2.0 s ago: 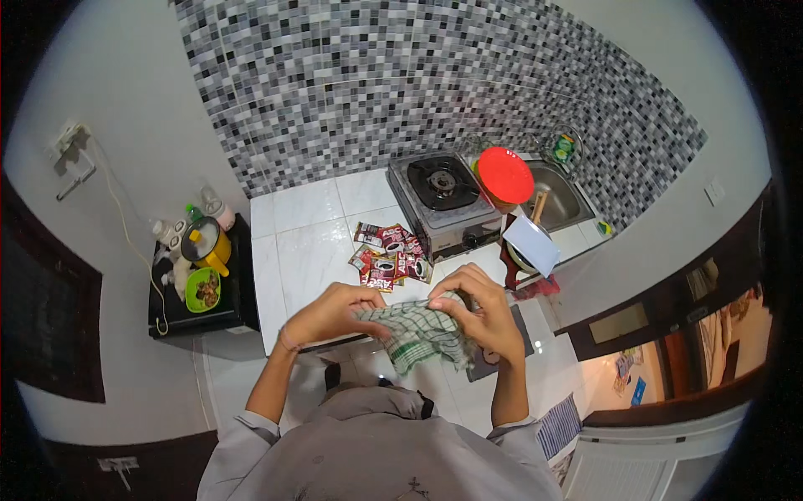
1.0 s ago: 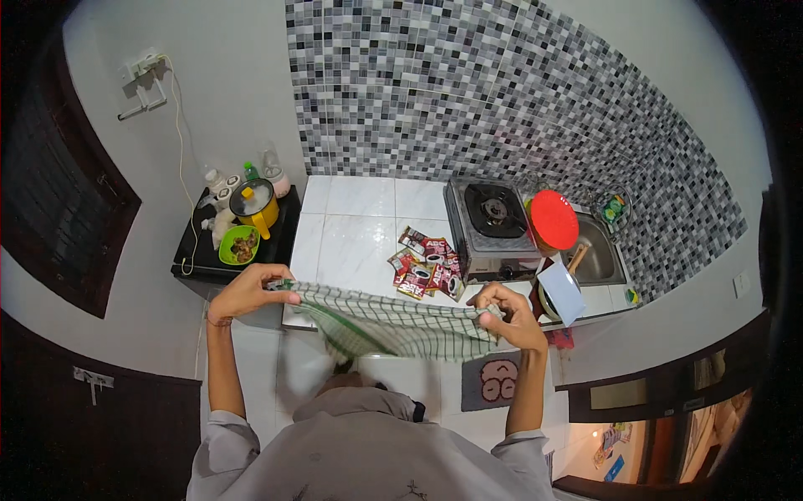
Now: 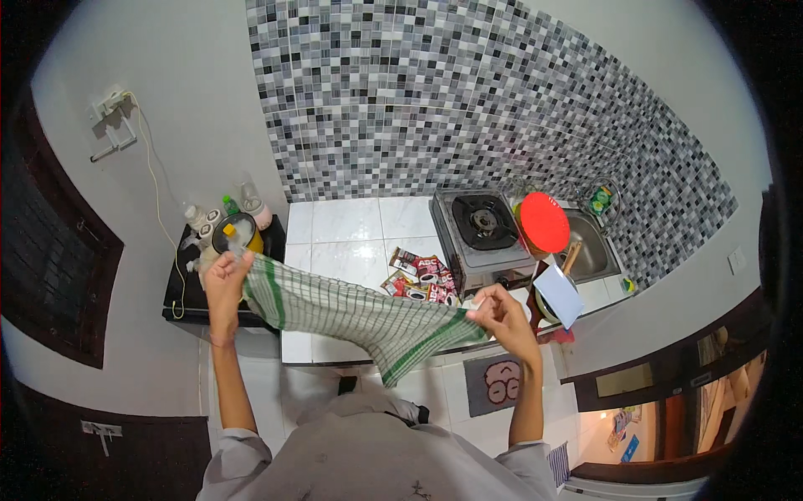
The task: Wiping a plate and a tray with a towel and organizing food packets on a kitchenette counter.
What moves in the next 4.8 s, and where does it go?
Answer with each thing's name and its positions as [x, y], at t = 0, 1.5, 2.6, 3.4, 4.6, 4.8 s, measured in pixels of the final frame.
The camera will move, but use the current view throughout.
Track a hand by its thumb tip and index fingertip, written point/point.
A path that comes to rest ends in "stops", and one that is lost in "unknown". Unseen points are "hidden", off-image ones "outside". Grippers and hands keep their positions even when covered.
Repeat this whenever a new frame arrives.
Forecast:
green and white checked towel: [370, 319] [336, 320] [316, 281] [340, 332] [358, 290] [353, 307]
left hand: [250, 254]/[249, 257] [267, 273]/[273, 267] [240, 291]/[248, 287] [297, 324]/[298, 328] [336, 287]/[341, 280] [325, 327]/[331, 320]
right hand: [473, 310]/[479, 307] [395, 336]/[396, 322] [387, 287]/[382, 277] [379, 320]/[380, 316] [384, 313]/[384, 300] [376, 346]/[370, 336]

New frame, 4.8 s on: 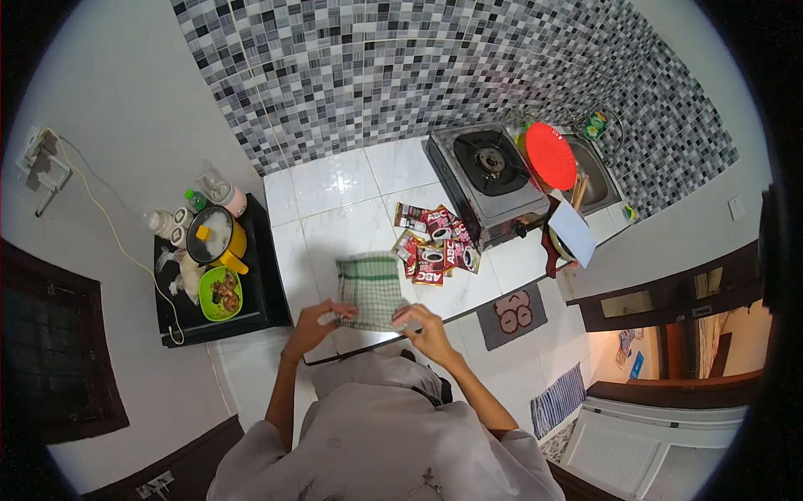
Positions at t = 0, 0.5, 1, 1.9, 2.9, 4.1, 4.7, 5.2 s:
green and white checked towel: [370, 292] [359, 299] [364, 302] [528, 242] [583, 225] [593, 225] [599, 159] [589, 139]
red oval plastic plate: [551, 157] [551, 157] [551, 157] [551, 157] [561, 135] [592, 112] [591, 156] [592, 177]
left hand: [344, 321]/[350, 313] [339, 292]/[332, 275] [363, 298]/[360, 280] [528, 200]/[522, 195] [557, 153]/[549, 147] [574, 115]/[588, 97] [585, 181]/[574, 154] [586, 213]/[570, 170]
right hand: [406, 328]/[398, 321] [385, 287]/[386, 267] [363, 299]/[369, 271] [540, 244]/[533, 239] [595, 227]/[587, 223] [604, 227]/[598, 223] [602, 161]/[607, 141] [584, 138]/[603, 127]

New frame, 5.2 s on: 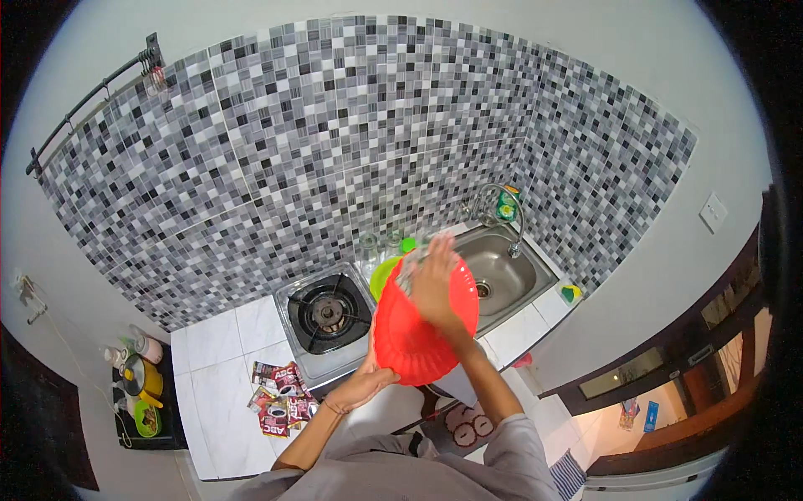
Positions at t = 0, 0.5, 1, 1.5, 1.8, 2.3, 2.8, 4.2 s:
green and white checked towel: [417, 266] [359, 292] [317, 344] [304, 391] [261, 402] [281, 336] [273, 387] [249, 439]
red oval plastic plate: [423, 318] [344, 350] [295, 396] [271, 445] [246, 441] [180, 406] [173, 368] [160, 365]
left hand: [397, 376]/[379, 322] [339, 407]/[324, 358] [298, 438]/[289, 399] [271, 458]/[260, 411] [249, 423]/[249, 398] [193, 400]/[200, 386] [173, 386]/[176, 367] [162, 382]/[170, 371]
right hand: [410, 267]/[437, 238] [347, 310]/[375, 275] [315, 366]/[324, 327] [317, 390]/[302, 372] [261, 414]/[251, 406] [279, 334]/[282, 325] [268, 389]/[268, 382] [253, 439]/[253, 430]

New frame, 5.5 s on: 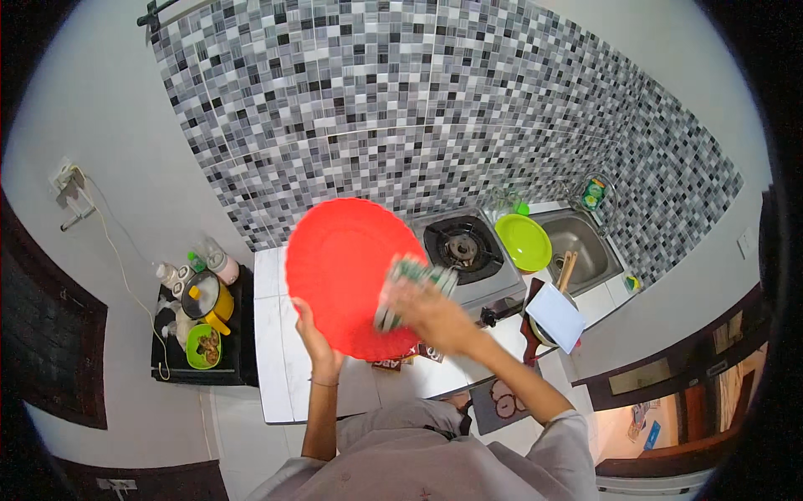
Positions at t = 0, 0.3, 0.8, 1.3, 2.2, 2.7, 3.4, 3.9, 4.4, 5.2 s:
green and white checked towel: [412, 286] [388, 269] [389, 267] [405, 263] [467, 263] [400, 353] [373, 314] [453, 198] [392, 264] [380, 316]
red oval plastic plate: [356, 278] [413, 290] [426, 303] [416, 325] [386, 267] [390, 268] [343, 251] [401, 272] [414, 325] [344, 258]
left hand: [301, 295]/[326, 281] [336, 300]/[360, 290] [354, 305]/[376, 299] [370, 326]/[375, 324] [308, 293]/[316, 281] [352, 297]/[372, 283] [303, 307]/[327, 278] [337, 336]/[366, 313] [394, 326]/[387, 330] [289, 298]/[305, 274]
right hand: [408, 322]/[388, 295] [371, 311]/[361, 278] [382, 304]/[367, 269] [408, 278]/[404, 268] [449, 268]/[449, 269] [401, 357]/[395, 302] [378, 315]/[387, 257] [450, 185]/[438, 196] [390, 263]/[403, 233] [379, 333]/[394, 285]

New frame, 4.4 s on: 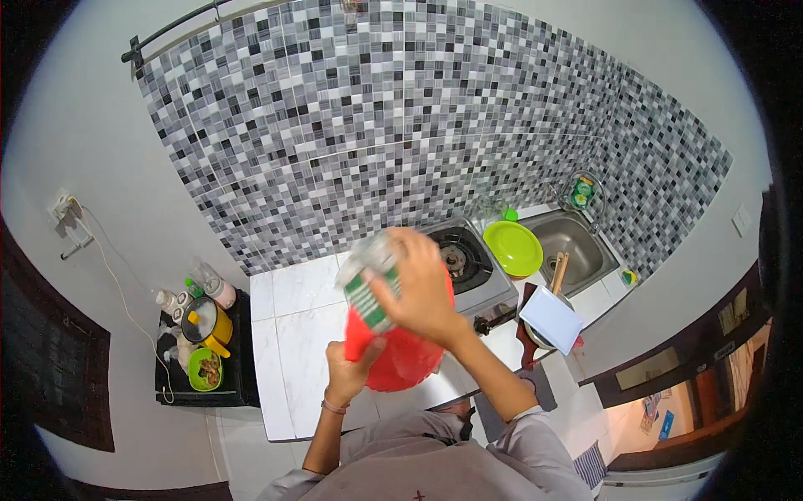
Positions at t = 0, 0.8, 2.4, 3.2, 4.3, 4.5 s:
green and white checked towel: [370, 281] [365, 331] [369, 331] [389, 361] [389, 352] [390, 351]
red oval plastic plate: [399, 338] [328, 277] [346, 331] [282, 313] [276, 313] [275, 313]
left hand: [379, 340]/[374, 345] [277, 318]/[293, 295] [299, 351]/[311, 332] [257, 326]/[253, 318] [257, 326]/[245, 324] [256, 326]/[244, 323]
right hand: [368, 280]/[379, 251] [366, 348]/[376, 301] [374, 336]/[365, 304] [392, 374]/[386, 353] [390, 367]/[387, 349] [388, 365]/[385, 348]

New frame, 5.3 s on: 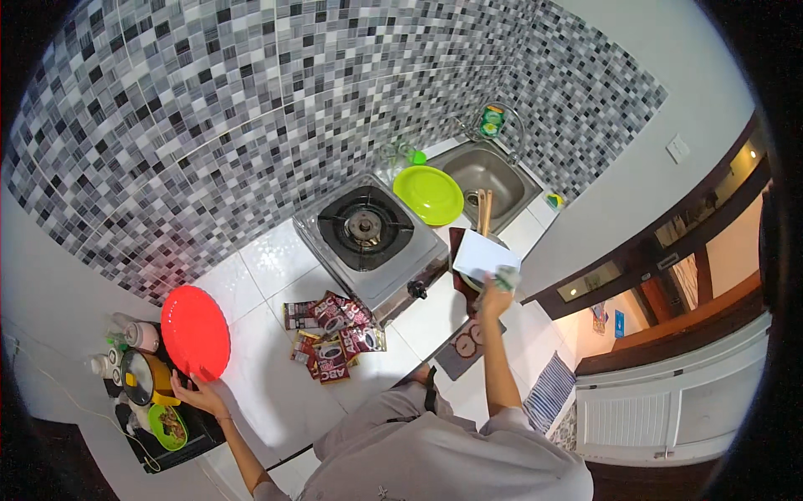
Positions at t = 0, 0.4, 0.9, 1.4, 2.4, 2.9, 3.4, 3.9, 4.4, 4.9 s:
green and white checked towel: [504, 279] [522, 288] [527, 287] [572, 245] [564, 221] [566, 226] [431, 260] [353, 344] [319, 322] [340, 272]
white rectangular tray: [484, 258] [486, 258] [489, 258] [524, 243] [533, 244] [510, 238] [388, 333] [335, 314] [357, 328] [352, 335]
left hand: [192, 369]/[175, 368] [205, 381]/[189, 377] [206, 388]/[193, 383] [207, 390]/[193, 386] [215, 385]/[202, 379] [275, 369]/[263, 358] [360, 345]/[367, 328] [300, 338]/[320, 343] [345, 343]/[331, 328] [348, 353]/[329, 339]
right hand: [486, 274]/[495, 278] [509, 282]/[516, 285] [515, 282]/[523, 281] [561, 249]/[566, 250] [566, 231]/[571, 219] [550, 239]/[555, 231] [411, 281]/[414, 263] [354, 351]/[328, 331] [316, 327]/[301, 317] [340, 264]/[343, 271]

